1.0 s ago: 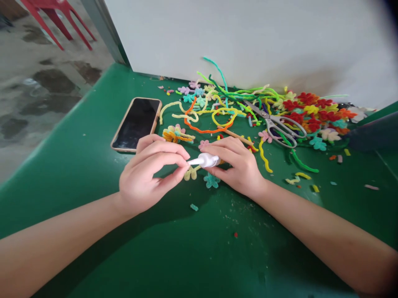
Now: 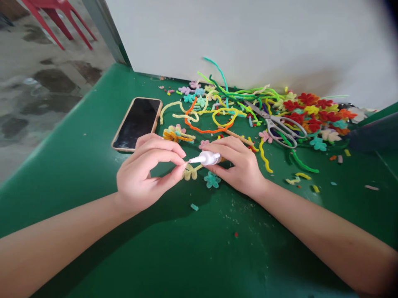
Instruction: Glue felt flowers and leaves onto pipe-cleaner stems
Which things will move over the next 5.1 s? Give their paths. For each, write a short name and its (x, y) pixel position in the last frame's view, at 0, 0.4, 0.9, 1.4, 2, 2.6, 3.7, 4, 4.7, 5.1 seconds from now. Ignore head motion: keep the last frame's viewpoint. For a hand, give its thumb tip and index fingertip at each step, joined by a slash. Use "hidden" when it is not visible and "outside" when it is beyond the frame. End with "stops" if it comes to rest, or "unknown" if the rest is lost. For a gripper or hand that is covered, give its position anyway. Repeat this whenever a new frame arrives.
left hand: (184, 162)/(182, 166) (188, 163)/(187, 157) (185, 163)/(185, 167) (184, 164)/(181, 170) (186, 162)/(186, 163) (185, 163)/(184, 165) (187, 162)/(187, 162) (185, 162)/(186, 164) (186, 159)/(187, 156) (188, 160)/(188, 161)

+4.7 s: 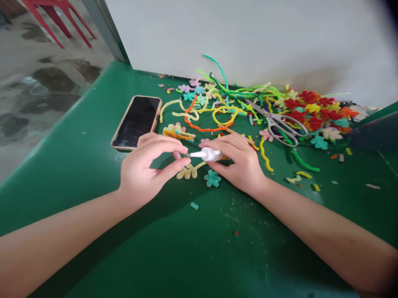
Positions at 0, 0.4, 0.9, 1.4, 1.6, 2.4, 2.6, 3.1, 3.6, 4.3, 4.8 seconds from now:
left hand: (186, 157)/(187, 154) (188, 158)/(188, 159) (185, 160)/(185, 163) (176, 159)/(176, 161) (186, 162)/(186, 156) (186, 161)/(186, 162) (184, 160)/(183, 164) (184, 160)/(184, 163) (183, 162)/(183, 165) (184, 156)/(186, 155) (182, 159)/(184, 161)
right hand: (210, 157)/(204, 147) (210, 157)/(203, 147) (210, 158)/(203, 149) (210, 156)/(204, 146) (210, 157)/(203, 147) (208, 158)/(202, 149) (208, 159)/(201, 150) (206, 165)/(201, 149) (208, 160)/(206, 150) (207, 163)/(201, 152) (206, 164)/(202, 153)

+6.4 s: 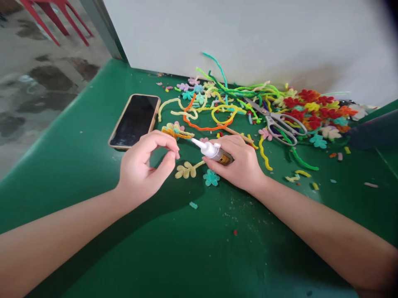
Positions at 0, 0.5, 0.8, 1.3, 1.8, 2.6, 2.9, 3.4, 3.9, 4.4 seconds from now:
small white glue bottle with yellow label: (215, 152) (214, 155) (211, 159) (210, 160) (212, 160) (211, 159) (211, 158) (212, 157) (215, 150) (217, 148)
left hand: (173, 152)/(178, 155) (176, 153)/(181, 151) (181, 156)/(184, 152) (177, 157)/(177, 159) (182, 157)/(182, 156) (178, 154)/(180, 154) (178, 154)/(178, 156) (178, 156)/(178, 159) (183, 155)/(188, 152) (183, 158)/(192, 150)
right hand: (208, 158)/(207, 148) (208, 160)/(203, 150) (204, 164)/(201, 155) (204, 166)/(201, 156) (202, 168)/(205, 155) (205, 169)/(201, 152) (206, 166)/(202, 151) (209, 162)/(205, 150) (212, 157)/(211, 145) (211, 155)/(213, 142)

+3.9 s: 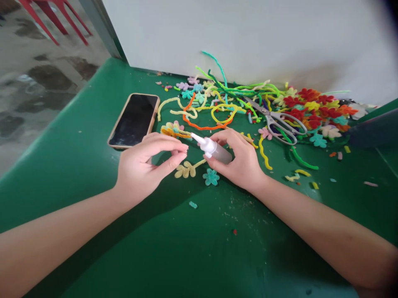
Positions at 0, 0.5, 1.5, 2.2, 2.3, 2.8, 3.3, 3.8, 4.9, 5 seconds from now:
small white glue bottle with yellow label: (215, 150) (217, 148) (242, 144) (258, 173) (257, 173) (256, 171) (254, 171) (254, 170) (252, 171) (250, 171)
left hand: (182, 154)/(187, 151) (182, 158)/(191, 150) (178, 156)/(192, 150) (182, 156)/(190, 156) (181, 155)/(188, 157) (182, 154)/(193, 153) (183, 156)/(194, 147) (181, 156)/(188, 154) (186, 165)/(190, 168) (186, 166)/(190, 167)
right hand: (211, 156)/(210, 144) (211, 154)/(212, 142) (233, 155)/(240, 135) (248, 181)/(254, 165) (247, 181)/(254, 166) (245, 180)/(252, 164) (244, 180)/(250, 164) (244, 179)/(250, 164) (243, 180)/(249, 164) (240, 181)/(247, 164)

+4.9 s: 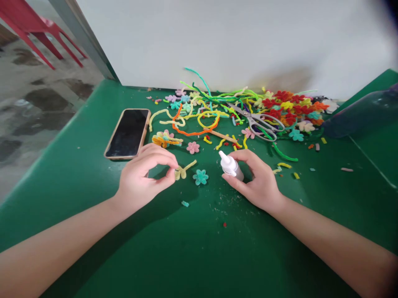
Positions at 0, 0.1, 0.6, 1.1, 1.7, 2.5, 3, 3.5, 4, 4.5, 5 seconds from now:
left hand: (174, 168)/(176, 169) (174, 168)/(176, 169) (173, 166)/(177, 163) (172, 164)/(175, 164) (170, 165)/(175, 164) (171, 163)/(170, 175) (178, 163)/(182, 162) (181, 169)/(178, 169) (182, 169)/(175, 173) (179, 167)/(171, 172) (182, 168)/(180, 169)

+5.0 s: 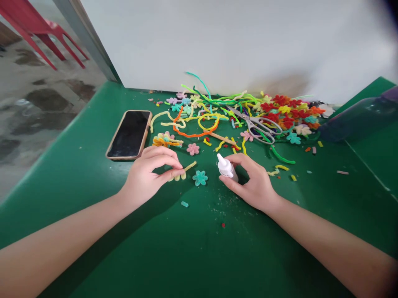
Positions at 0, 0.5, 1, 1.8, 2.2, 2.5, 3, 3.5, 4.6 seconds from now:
small white glue bottle with yellow label: (227, 169) (227, 169) (228, 168) (232, 166) (231, 173) (238, 169) (222, 149) (219, 152) (217, 153)
left hand: (182, 169)/(180, 169) (171, 158)/(175, 168) (176, 161)/(176, 156) (185, 171)/(183, 172) (186, 173)/(180, 173) (179, 165)/(182, 168) (184, 173)/(180, 174) (184, 173)/(179, 176) (185, 173)/(183, 171)
right hand: (222, 177)/(224, 164) (223, 177)/(226, 165) (222, 177)/(225, 165) (226, 175)/(235, 162) (223, 182)/(227, 165) (229, 174)/(229, 164) (218, 140)/(217, 150) (212, 147)/(212, 155) (211, 148)/(212, 155)

